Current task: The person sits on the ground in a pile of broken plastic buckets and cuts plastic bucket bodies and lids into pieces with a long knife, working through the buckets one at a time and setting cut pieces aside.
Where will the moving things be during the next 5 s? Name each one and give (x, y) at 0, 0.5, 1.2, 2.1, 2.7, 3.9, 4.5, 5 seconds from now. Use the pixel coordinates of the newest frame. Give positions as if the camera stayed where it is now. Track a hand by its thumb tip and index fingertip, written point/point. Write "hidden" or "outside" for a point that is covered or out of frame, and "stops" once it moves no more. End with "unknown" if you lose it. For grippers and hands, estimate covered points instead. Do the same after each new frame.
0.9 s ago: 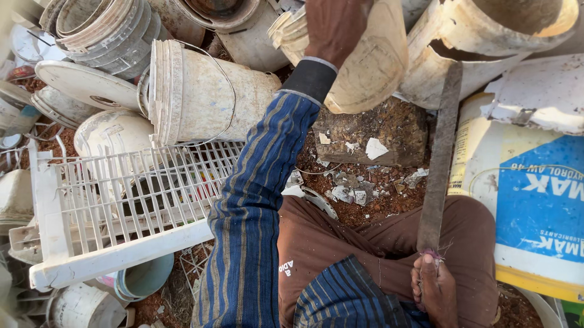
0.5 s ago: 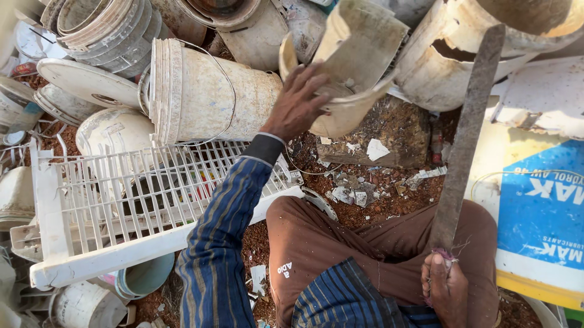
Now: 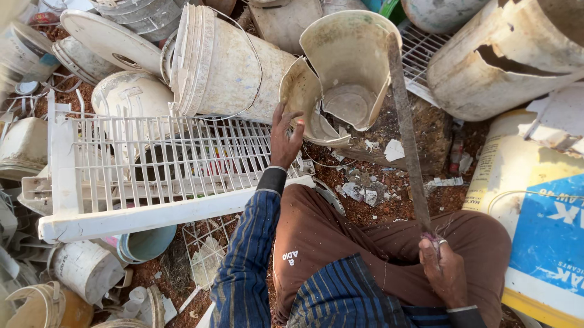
long rusty knife: (408, 141) (391, 104) (370, 127) (354, 113) (364, 122) (384, 136) (385, 146) (426, 109)
cracked cream plastic bucket: (342, 80) (388, 94) (380, 71) (404, 71) (385, 96) (375, 91) (399, 93) (330, 46)
curved cream bucket piece: hidden hidden hidden (319, 134) (312, 104) (333, 91) (336, 88) (331, 114)
left hand: (303, 125)/(301, 113) (313, 114)/(305, 92) (312, 106)/(308, 93) (298, 143)/(297, 141) (288, 106)/(286, 98) (310, 88)/(314, 93) (310, 76)/(316, 86) (304, 136)/(305, 140)
right hand: (426, 241)/(425, 254) (413, 205)/(416, 214) (378, 167)/(380, 184) (370, 160)/(373, 177) (380, 158)/(380, 176) (399, 193)/(403, 207) (398, 199)/(401, 210) (419, 195)/(415, 210)

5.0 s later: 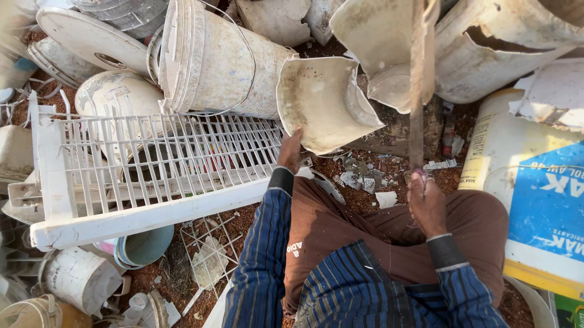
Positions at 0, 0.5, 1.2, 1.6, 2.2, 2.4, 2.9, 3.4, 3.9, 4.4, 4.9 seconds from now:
long rusty knife: (418, 91) (395, 146) (398, 142) (434, 91) (351, 127) (355, 120) (529, 158) (482, 86) (416, 122) (414, 156) (461, 238)
curved cream bucket piece: (324, 103) (352, 144) (363, 151) (359, 131) (358, 114) (356, 107) (375, 95) (370, 81) (368, 79) (346, 84) (375, 76)
left hand: (299, 125)/(299, 130) (310, 142)/(307, 135) (329, 172)/(324, 168) (327, 165)/(321, 158) (327, 147)/(318, 139) (325, 137)/(318, 132) (341, 117)/(335, 108) (337, 103)/(332, 95) (336, 99)/(330, 91) (333, 101)/(330, 95) (365, 100)/(361, 96)
right hand: (416, 176)/(412, 191) (407, 224)/(403, 238) (408, 224)/(405, 238) (412, 187)/(411, 191) (367, 174)/(375, 185) (378, 182)/(389, 193) (417, 178)/(407, 179) (431, 190)/(425, 194) (420, 220)/(421, 229) (430, 236)/(431, 248) (495, 300)/(508, 295)

